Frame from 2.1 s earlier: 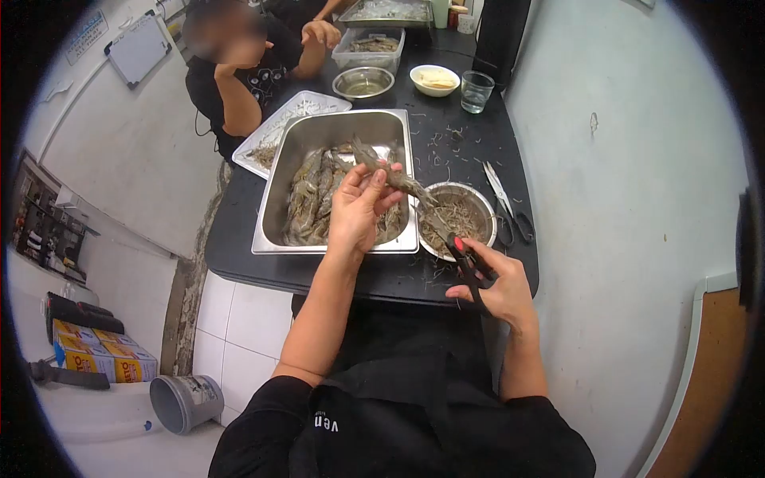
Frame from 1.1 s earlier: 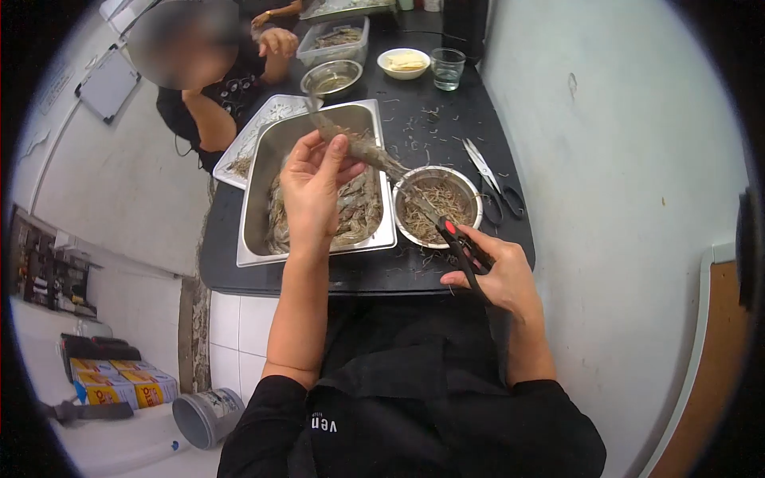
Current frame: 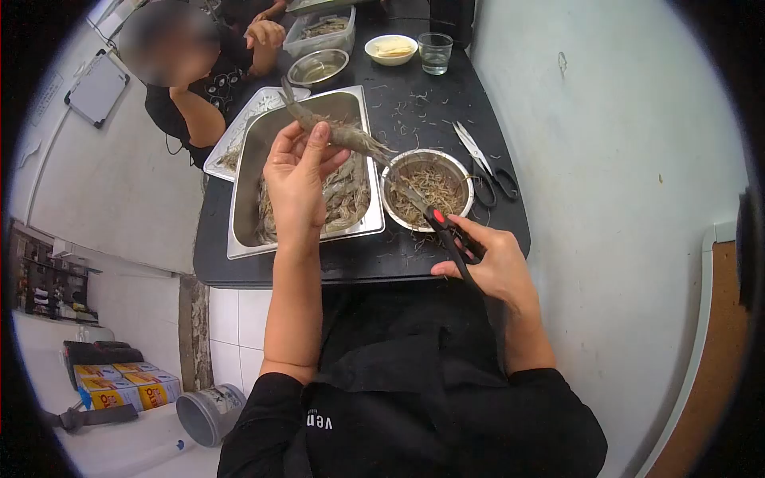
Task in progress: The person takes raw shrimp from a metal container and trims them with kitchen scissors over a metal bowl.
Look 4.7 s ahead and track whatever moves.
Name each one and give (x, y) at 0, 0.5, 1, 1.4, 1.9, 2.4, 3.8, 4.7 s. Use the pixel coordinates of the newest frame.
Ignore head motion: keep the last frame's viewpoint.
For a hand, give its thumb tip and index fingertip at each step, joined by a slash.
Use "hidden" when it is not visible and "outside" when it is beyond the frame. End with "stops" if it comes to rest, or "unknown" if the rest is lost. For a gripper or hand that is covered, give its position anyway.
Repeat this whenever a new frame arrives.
black kitchen scissors with red pivot: (439, 220) (451, 212) (443, 207) (444, 206) (445, 206) (446, 204) (458, 211) (440, 204)
raw grey shrimp: (338, 133) (348, 139) (362, 148) (365, 148) (376, 153) (387, 158) (410, 164) (380, 173)
left hand: (320, 128)/(316, 121) (335, 133)/(329, 126) (344, 140)/(339, 133) (350, 139)/(345, 132) (362, 144)/(356, 137) (373, 150)/(363, 142) (403, 154)/(402, 152) (382, 154)/(385, 157)
right hand: (434, 274)/(452, 217) (443, 267)/(466, 205) (434, 263)/(460, 200) (435, 263)/(463, 193) (435, 260)/(465, 192) (436, 257)/(458, 197) (449, 256)/(464, 213) (436, 244)/(449, 195)

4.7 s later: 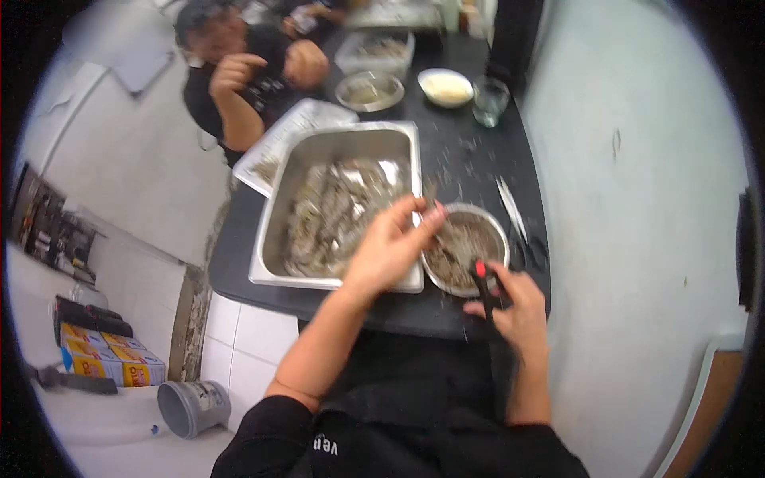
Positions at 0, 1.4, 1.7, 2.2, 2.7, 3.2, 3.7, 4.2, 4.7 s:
black kitchen scissors with red pivot: (480, 272) (489, 279) stops
raw grey shrimp: (430, 233) (444, 234) (448, 238) (456, 245) (459, 247) (461, 248) (462, 250) (461, 248) (412, 220)
left hand: (437, 216)/(438, 217) (438, 219)/(444, 208) (442, 219)/(448, 210) (450, 223)/(455, 217) unknown
right hand: (469, 310)/(491, 265) (473, 318)/(497, 274) (477, 316)/(501, 273) (480, 319)/(505, 273) (478, 320)/(504, 273) (479, 315)/(504, 276) (476, 318)/(500, 279) (478, 318)/(501, 275) (473, 327)/(502, 271)

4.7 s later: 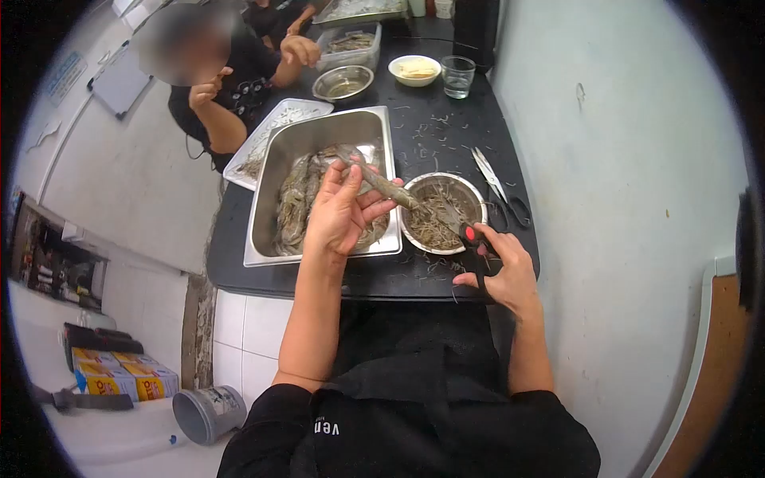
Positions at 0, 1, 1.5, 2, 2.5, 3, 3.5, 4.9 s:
black kitchen scissors with red pivot: (470, 235) (438, 239) (441, 239) (442, 241) (447, 241) (446, 234) (453, 233) (450, 240)
raw grey shrimp: (382, 185) (370, 193) (371, 195) (371, 195) (369, 193) (367, 191) (382, 195) (376, 197)
left hand: (355, 166)/(360, 159) (343, 179)/(351, 169) (344, 180)/(351, 170) (344, 181)/(351, 170) (340, 178)/(342, 169) (343, 180)/(344, 169) (350, 179)/(347, 168) (349, 185)/(349, 172)
right hand: (456, 283)/(478, 226) (427, 286)/(444, 225) (430, 287)/(446, 225) (432, 290)/(448, 228) (440, 288)/(461, 227) (443, 280)/(466, 224) (444, 283)/(462, 225) (447, 287)/(469, 227)

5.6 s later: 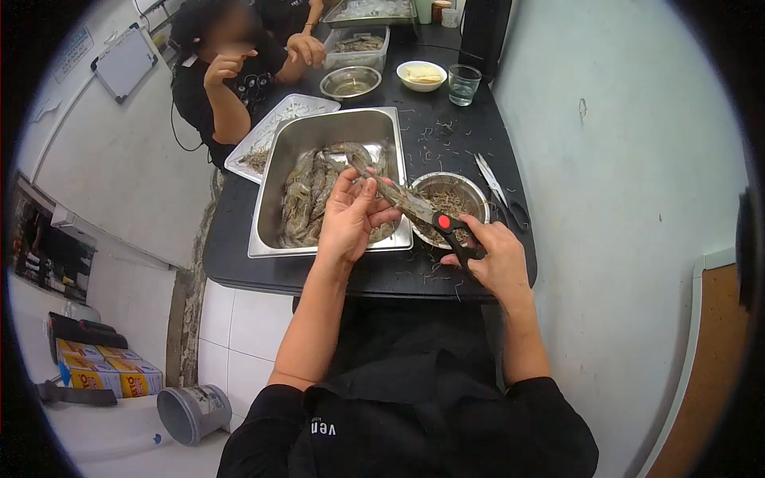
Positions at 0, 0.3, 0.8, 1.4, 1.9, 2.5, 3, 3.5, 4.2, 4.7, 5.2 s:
black kitchen scissors with red pivot: (445, 223) (467, 220) (461, 220) (465, 220) (477, 228) (468, 226) (476, 225) (474, 223) (474, 223) (482, 220) (489, 216)
raw grey shrimp: (394, 196) (392, 192) (391, 184) (404, 186) (397, 186) (396, 186) (405, 186) (407, 185) (409, 189) (267, 117) (278, 125)
left hand: (369, 181)/(369, 170) (368, 177)/(366, 167) (363, 168)/(366, 164) (375, 170)/(374, 164) (366, 165)/(374, 158) (370, 168)/(375, 161) (382, 168)/(382, 163) (383, 170)/(384, 165) (387, 170)/(385, 165) (242, 112)/(244, 112) (285, 115)/(269, 113)
right hand: (448, 259)/(464, 218) (457, 262)/(477, 220) (458, 260)/(481, 206) (469, 250)/(483, 216) (470, 270)/(492, 215) (476, 254)/(489, 217) (474, 257)/(492, 220) (472, 256)/(495, 210) (474, 255)/(490, 221) (473, 257)/(494, 218) (479, 252)/(499, 216)

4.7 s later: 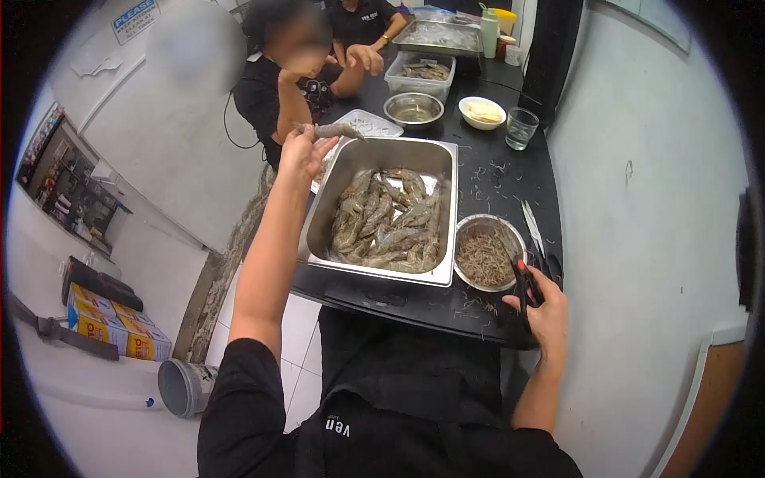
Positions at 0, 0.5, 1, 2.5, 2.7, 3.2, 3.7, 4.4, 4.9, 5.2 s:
black kitchen scissors with red pivot: (520, 269) (526, 265) (515, 274) (530, 261) (540, 263) (540, 256) (527, 262) (524, 268) (513, 269) (519, 272)
left hand: (310, 121)/(311, 121) (351, 132)/(335, 127) (425, 205)/(425, 202) (392, 144)/(390, 131) (370, 88)/(368, 76) (380, 138)/(382, 129) (419, 208)/(416, 205) (398, 197)/(398, 191) (391, 199)/(394, 181) (393, 197)/(399, 197)
right hand: (505, 302)/(531, 268) (511, 298)/(536, 266) (504, 306)/(528, 272) (517, 288)/(532, 262) (526, 268)/(539, 253) (524, 275)/(540, 249) (508, 290)/(530, 257) (507, 300)/(529, 268) (500, 301)/(523, 266) (506, 305)/(528, 271)

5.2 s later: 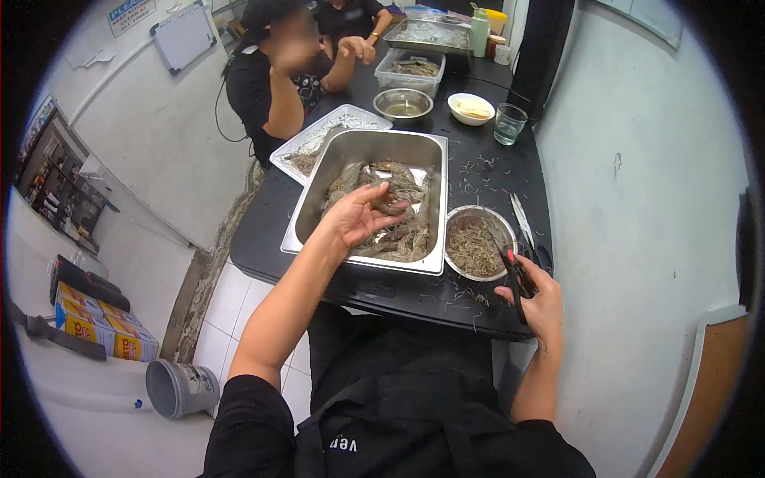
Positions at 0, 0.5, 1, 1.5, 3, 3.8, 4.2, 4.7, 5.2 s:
black kitchen scissors with red pivot: (510, 261) (508, 262) (502, 267) (505, 267) (494, 266) (492, 271) (517, 244) (521, 216) (524, 220)
raw grey shrimp: (400, 191) (414, 187) (441, 205) (440, 209) (453, 222) (455, 226) (471, 228) (480, 234) (484, 251)
left hand: (383, 185)/(390, 186) (416, 193)/(418, 182) (441, 214)/(446, 196) (439, 218)/(444, 202) (457, 230)/(458, 221) (459, 231)/(460, 224) (475, 240)/(477, 222) (483, 246)/(486, 223) (471, 247)/(498, 229)
right hand: (498, 293)/(520, 259) (498, 297)/(519, 260) (494, 303)/(513, 264) (496, 303)/(516, 265) (480, 300)/(500, 269) (481, 308)/(495, 286) (492, 279)/(517, 245) (495, 246)/(510, 214) (498, 255)/(506, 228)

